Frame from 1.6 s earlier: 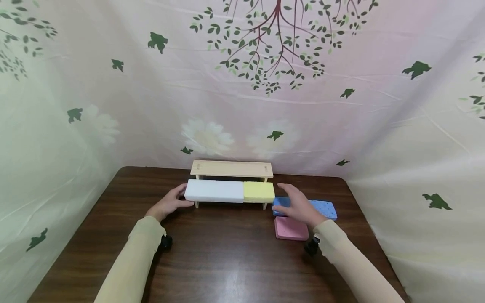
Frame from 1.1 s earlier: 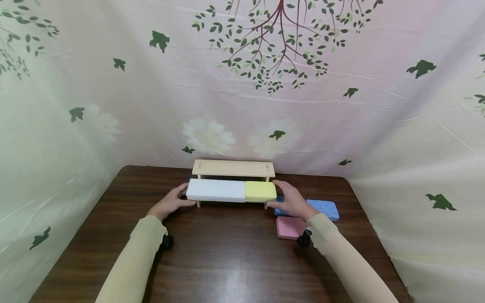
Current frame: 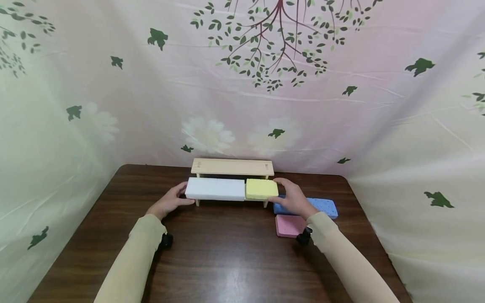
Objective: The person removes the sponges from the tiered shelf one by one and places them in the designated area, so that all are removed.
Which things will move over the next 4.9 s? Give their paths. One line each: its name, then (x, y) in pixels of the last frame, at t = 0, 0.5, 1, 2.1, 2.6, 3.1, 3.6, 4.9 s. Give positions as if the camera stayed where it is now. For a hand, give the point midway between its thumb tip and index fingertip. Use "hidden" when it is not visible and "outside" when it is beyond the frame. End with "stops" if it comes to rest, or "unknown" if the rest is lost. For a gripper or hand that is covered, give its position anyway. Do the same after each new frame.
yellow sponge: (262, 189) (265, 191) (268, 197) (281, 210) (286, 214) (300, 219) (314, 224) (332, 230)
right hand: (275, 190) (278, 192) (282, 198) (294, 211) (300, 216) (315, 221) (330, 226) (348, 233)

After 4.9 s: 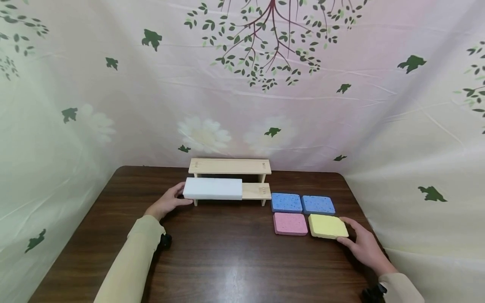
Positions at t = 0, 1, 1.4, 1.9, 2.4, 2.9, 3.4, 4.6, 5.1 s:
right hand: (345, 229) (341, 230) (341, 230) (340, 229) (337, 218) (304, 205) (272, 200) (243, 188) (242, 188)

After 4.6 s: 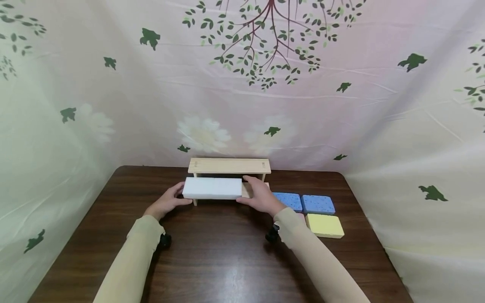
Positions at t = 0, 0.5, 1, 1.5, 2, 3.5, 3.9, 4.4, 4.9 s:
white sponge: (227, 188) (228, 188) (227, 188) (229, 188) (235, 190) (264, 205) (271, 209) (278, 213) (284, 220)
right hand: (243, 188) (241, 188) (240, 188) (240, 188) (247, 191) (277, 207) (285, 213) (291, 217) (298, 224)

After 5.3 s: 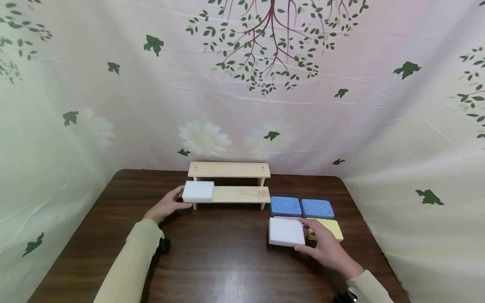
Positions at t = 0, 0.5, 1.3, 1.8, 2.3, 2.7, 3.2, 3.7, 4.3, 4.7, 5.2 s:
white sponge: (286, 231) (288, 237) (293, 248) (295, 251) stops
right hand: (300, 235) (302, 242) (307, 253) (308, 256) (308, 256) (309, 256) (310, 256) (309, 255) (309, 256) (309, 252) (292, 232)

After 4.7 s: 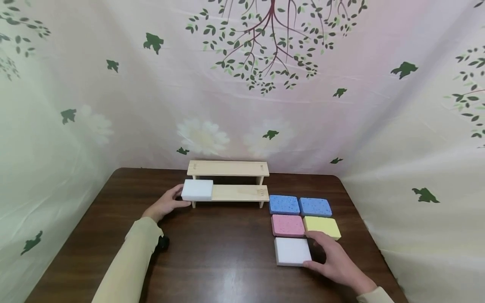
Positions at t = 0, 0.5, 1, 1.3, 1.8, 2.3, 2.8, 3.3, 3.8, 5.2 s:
white sponge: (197, 190) (197, 190) (197, 190) (197, 190) (197, 190) (197, 190) (197, 190) (197, 190) (197, 189) (211, 191)
right hand: (307, 249) (291, 230) (266, 215) (254, 209) (234, 200) (220, 193) (215, 191) (211, 190) (210, 190) (225, 191)

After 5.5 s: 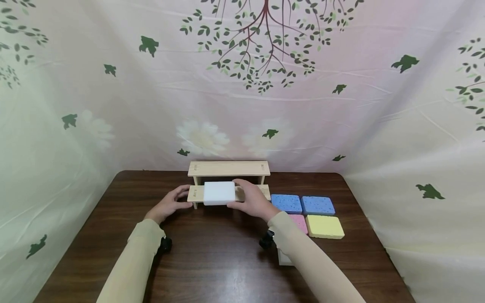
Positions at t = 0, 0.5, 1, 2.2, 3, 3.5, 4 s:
white sponge: (219, 193) (231, 198) (241, 202) (260, 215) (274, 221) (288, 224) (302, 230)
right hand: (233, 193) (244, 198) (255, 203) (275, 216) (288, 223) (303, 227) (317, 233)

